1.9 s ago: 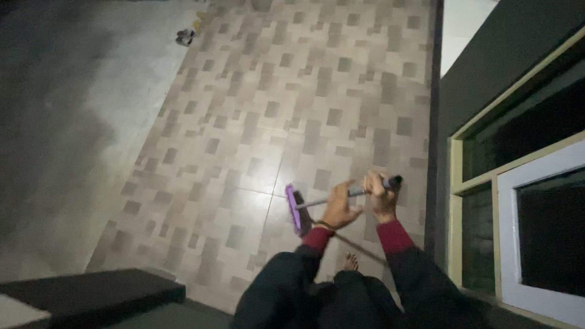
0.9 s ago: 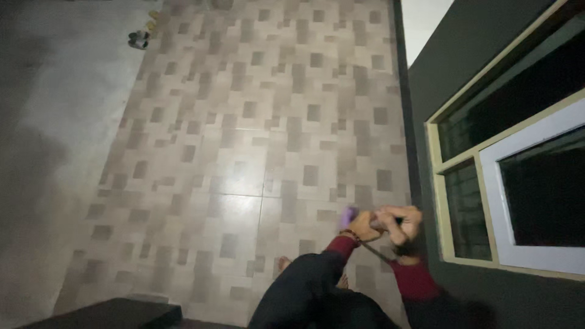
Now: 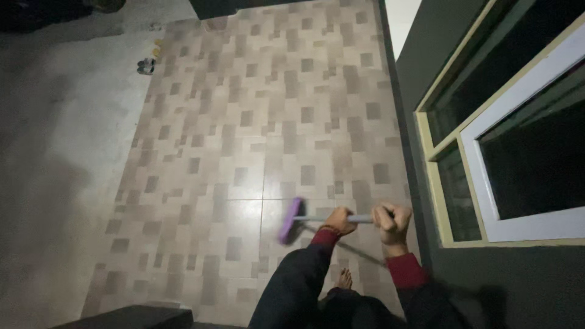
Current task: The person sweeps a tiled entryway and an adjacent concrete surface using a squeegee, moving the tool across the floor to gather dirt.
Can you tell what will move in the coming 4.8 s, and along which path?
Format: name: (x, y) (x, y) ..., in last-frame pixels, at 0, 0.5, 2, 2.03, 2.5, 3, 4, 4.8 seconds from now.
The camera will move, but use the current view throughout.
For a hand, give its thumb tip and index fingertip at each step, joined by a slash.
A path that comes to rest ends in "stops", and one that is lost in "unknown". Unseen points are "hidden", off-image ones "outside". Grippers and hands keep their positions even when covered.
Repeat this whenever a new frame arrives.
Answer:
purple-headed squeegee broom with grey handle: (315, 218) (255, 238) (196, 197) (192, 199) (165, 193) (146, 199) (108, 205) (106, 202)
left hand: (355, 222)/(351, 215) (301, 237)/(302, 233) (242, 209)/(246, 200) (237, 211)/(241, 203) (216, 200)/(220, 192) (197, 209)/(202, 200) (159, 198)/(159, 198) (149, 209)/(151, 202)
right hand: (381, 212)/(383, 223) (321, 221)/(324, 234) (240, 197)/(245, 204) (235, 199)/(240, 207) (177, 179)/(180, 192) (166, 192)/(168, 205) (95, 191)/(105, 198) (132, 191)/(137, 196)

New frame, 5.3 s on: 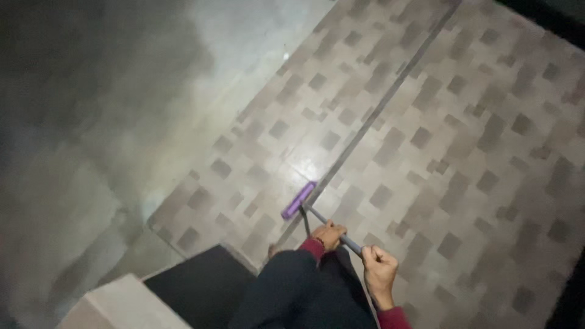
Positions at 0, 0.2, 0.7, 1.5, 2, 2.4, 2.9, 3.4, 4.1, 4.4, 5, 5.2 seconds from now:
purple-headed squeegee broom with grey handle: (319, 217) (299, 211) (290, 180) (250, 170) (190, 145) (224, 146) (268, 164) (246, 141) (253, 109) (261, 113) (229, 99) (242, 92)
left hand: (338, 241)/(345, 233) (321, 243)/(329, 236) (310, 202)/(315, 196) (267, 191)/(274, 183) (218, 170)/(222, 166) (255, 175)/(260, 171) (290, 199)/(293, 196) (262, 172)/(267, 167) (274, 150)/(276, 148) (283, 149)/(284, 149) (261, 132)/(260, 130) (272, 123)/(272, 123)
right hand: (367, 247)/(373, 264) (349, 262)/(356, 277) (339, 200)/(339, 214) (268, 180)/(270, 194) (235, 174)/(235, 185) (246, 159)/(241, 177) (291, 178)/(283, 193) (275, 170)/(270, 179) (259, 102)/(251, 116) (274, 107)/(269, 121) (292, 140)/(286, 146) (307, 120)/(302, 130)

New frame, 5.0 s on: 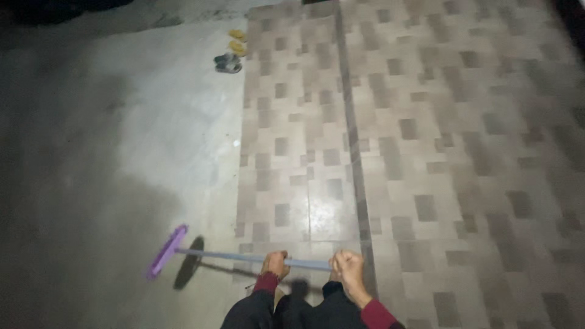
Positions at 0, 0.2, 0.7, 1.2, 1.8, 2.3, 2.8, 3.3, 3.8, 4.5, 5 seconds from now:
purple-headed squeegee broom with grey handle: (239, 257) (252, 246) (357, 201) (289, 198) (218, 190) (272, 140) (316, 130) (219, 143) (284, 83) (239, 99) (248, 53)
left hand: (292, 257)/(289, 255) (299, 244)/(297, 242) (368, 213)/(366, 220) (325, 206)/(322, 205) (258, 201)/(258, 198) (309, 159)/(308, 158) (350, 153)/(349, 150) (260, 152)/(258, 154) (317, 111)/(318, 111) (279, 110)/(275, 106) (286, 72)/(286, 71)
right hand: (337, 250)/(337, 262) (346, 228)/(352, 245) (351, 212)/(363, 225) (312, 185)/(323, 201) (256, 182)/(263, 194) (288, 121)/(296, 137) (336, 97)/(346, 108) (278, 130)/(279, 138) (279, 51)/(283, 61) (282, 86)/(290, 93) (254, 10)/(261, 18)

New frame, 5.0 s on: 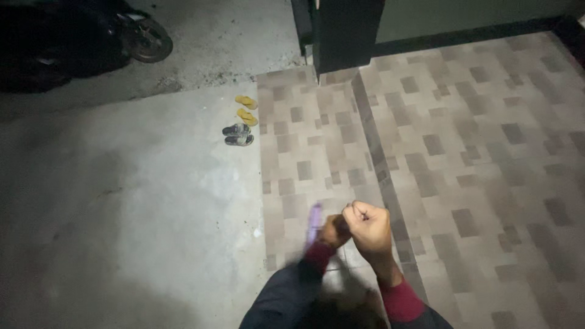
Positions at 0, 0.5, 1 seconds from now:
purple-headed squeegee broom with grey handle: (317, 228) (306, 221) (257, 238)
left hand: (354, 227)/(352, 223) (343, 228)/(338, 227) (301, 242)/(296, 241)
right hand: (347, 211)/(361, 226) (310, 213)/(324, 224) (302, 229)/(311, 241)

